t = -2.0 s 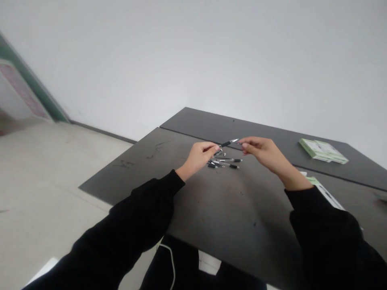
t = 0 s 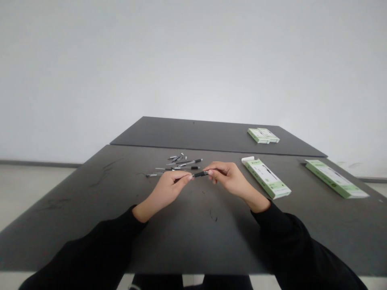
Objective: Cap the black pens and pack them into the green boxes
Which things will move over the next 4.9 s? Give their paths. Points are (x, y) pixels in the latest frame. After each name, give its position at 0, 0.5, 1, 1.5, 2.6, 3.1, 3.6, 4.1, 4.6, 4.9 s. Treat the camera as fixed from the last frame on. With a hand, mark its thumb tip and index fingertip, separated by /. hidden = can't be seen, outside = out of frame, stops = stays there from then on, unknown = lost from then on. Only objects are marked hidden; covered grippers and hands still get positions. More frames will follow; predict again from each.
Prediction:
black gel pen: (195, 176) (308, 176) outside outside (260, 193) (240, 188) hidden hidden hidden hidden
clear pen cap: (209, 172) (340, 173) outside outside (278, 189) hidden hidden hidden hidden hidden
green pen box: (266, 177) (266, 177) (259, 177) (252, 177) (237, 199) (228, 193) (222, 188) (227, 192) (225, 201) (226, 206)
left hand: (193, 177)/(194, 183) (235, 175)/(231, 169) unknown
right hand: (206, 172)/(204, 174) (309, 169)/(299, 183) outside outside (252, 196)/(247, 199) (241, 192)/(232, 187) (233, 185)/(226, 189) (233, 181)/(237, 162) (231, 183)/(238, 170) (235, 186)/(227, 187)

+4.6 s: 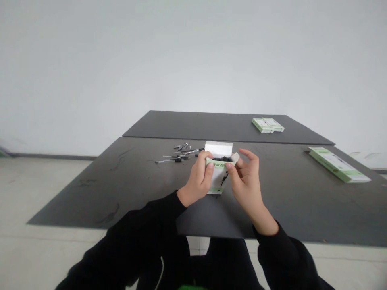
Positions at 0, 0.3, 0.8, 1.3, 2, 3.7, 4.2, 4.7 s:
green pen box: (218, 172) (219, 174) (218, 174) (222, 174) (219, 175) (264, 122) stops
left hand: (212, 164)/(213, 159) (209, 164)/(212, 157) (224, 173)/(212, 154) (233, 181)/(210, 149) (217, 155)/(219, 160) unknown
right hand: (228, 164)/(235, 153) (231, 165)/(224, 167) (226, 163)/(218, 155) (229, 167)/(220, 161) (223, 179)/(217, 160) (259, 120)/(274, 114) unknown

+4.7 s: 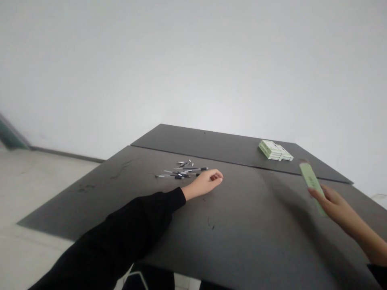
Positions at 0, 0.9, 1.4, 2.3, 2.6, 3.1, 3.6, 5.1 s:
green pen box: hidden (230, 182) (219, 180) stops
black gel pen: (171, 176) (171, 176) (172, 176) (174, 176) (176, 176) (190, 162) (192, 167) (187, 168)
thin pen refill: hidden hidden (188, 175) (200, 177) (201, 177) (205, 154) (211, 147) (196, 155)
left hand: (221, 180)/(223, 182) (172, 175)/(171, 172) (172, 176)/(172, 179) (183, 182)/(181, 188) (184, 177)/(183, 184) (197, 160)/(197, 166) (193, 163)/(196, 170) (190, 163)/(191, 171)

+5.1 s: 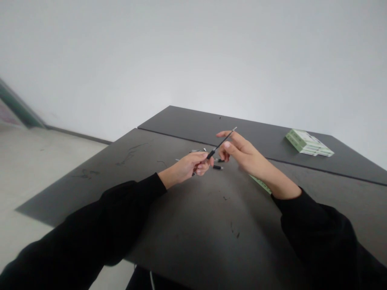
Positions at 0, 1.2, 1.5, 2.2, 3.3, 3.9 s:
black gel pen: (206, 160) (196, 153) (197, 155) (197, 155) (201, 153) (201, 153)
thin pen refill: (221, 143) (201, 151) (202, 153) hidden hidden hidden
silver pen tip: hidden (221, 136) (217, 145) (212, 146) (211, 147) (209, 144)
left hand: (209, 154)/(210, 163) (200, 150)/(200, 159) (201, 152)/(200, 162) (202, 152)/(202, 162) (206, 154)/(207, 155) (204, 150)/(202, 162)
right hand: (223, 143)/(218, 141) (219, 138)/(217, 138) (215, 144)/(215, 143) (214, 148)/(210, 149) (211, 149)/(209, 148) (207, 143)/(208, 146)

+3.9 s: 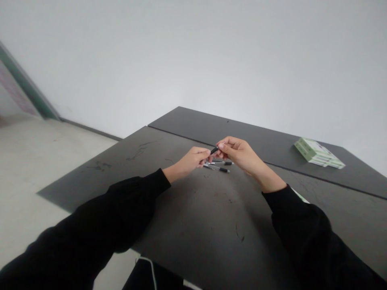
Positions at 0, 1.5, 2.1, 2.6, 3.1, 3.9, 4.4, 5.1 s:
black gel pen: (209, 155) (211, 149) (211, 149) (209, 146) (198, 139) (202, 144) (216, 159) (216, 159)
silver pen tip: (219, 147) (224, 141) (226, 142) (225, 141) (215, 132) (220, 139) (232, 155) (232, 156)
clear pen cap: hidden hidden hidden hidden (205, 151) (226, 139) (240, 155) (237, 157)
left hand: (213, 152)/(210, 163) (208, 144)/(211, 152) (211, 148)/(210, 157) (208, 147)/(206, 155) (198, 142)/(196, 148) (202, 145)/(202, 152) (214, 157)/(211, 166) (213, 158)/(211, 166)
right hand: (217, 146)/(217, 148) (222, 140)/(221, 141) (224, 140)/(225, 141) (223, 139)/(223, 143) (207, 154)/(204, 153) (224, 144)/(222, 143) (236, 156)/(234, 153) (234, 157)/(233, 156)

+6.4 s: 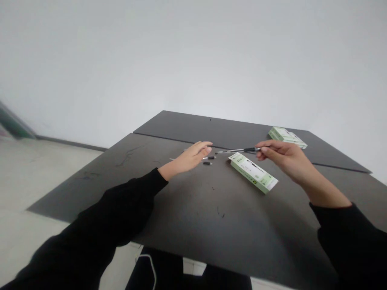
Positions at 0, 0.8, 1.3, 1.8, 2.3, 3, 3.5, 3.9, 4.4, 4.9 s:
green pen box: (253, 172) (266, 168) (262, 168) (262, 168) (262, 168) (262, 168) (262, 168) hidden hidden hidden
black gel pen: (242, 151) (308, 181) (302, 180) (294, 179) stops
clear pen cap: (258, 149) (318, 190) (312, 190) (304, 190) stops
clear pen barrel with black grip: (202, 164) (202, 164) (202, 164) (187, 160) (175, 137) (184, 150) (190, 153) (193, 154) (190, 161) (189, 161)
thin pen refill: hidden hidden hidden hidden (179, 168) (197, 156) (202, 145) (216, 133) (213, 138) (212, 139)
left hand: (212, 150)/(215, 150) (259, 169)/(242, 169) (185, 149)/(186, 158) (187, 152)/(187, 155) (175, 140)/(179, 141) (191, 154)/(185, 162) (197, 152)/(195, 161) (196, 153)/(201, 162) (195, 158)/(193, 171) (193, 159)/(194, 170)
right hand: (260, 149)/(256, 149) (307, 189)/(303, 186) (275, 174)/(274, 170) (209, 162)/(209, 163) (195, 147)/(196, 141) (201, 151)/(203, 153) (203, 133)/(204, 144) (227, 114)/(225, 129) (220, 119)/(220, 134) (216, 123)/(217, 136)

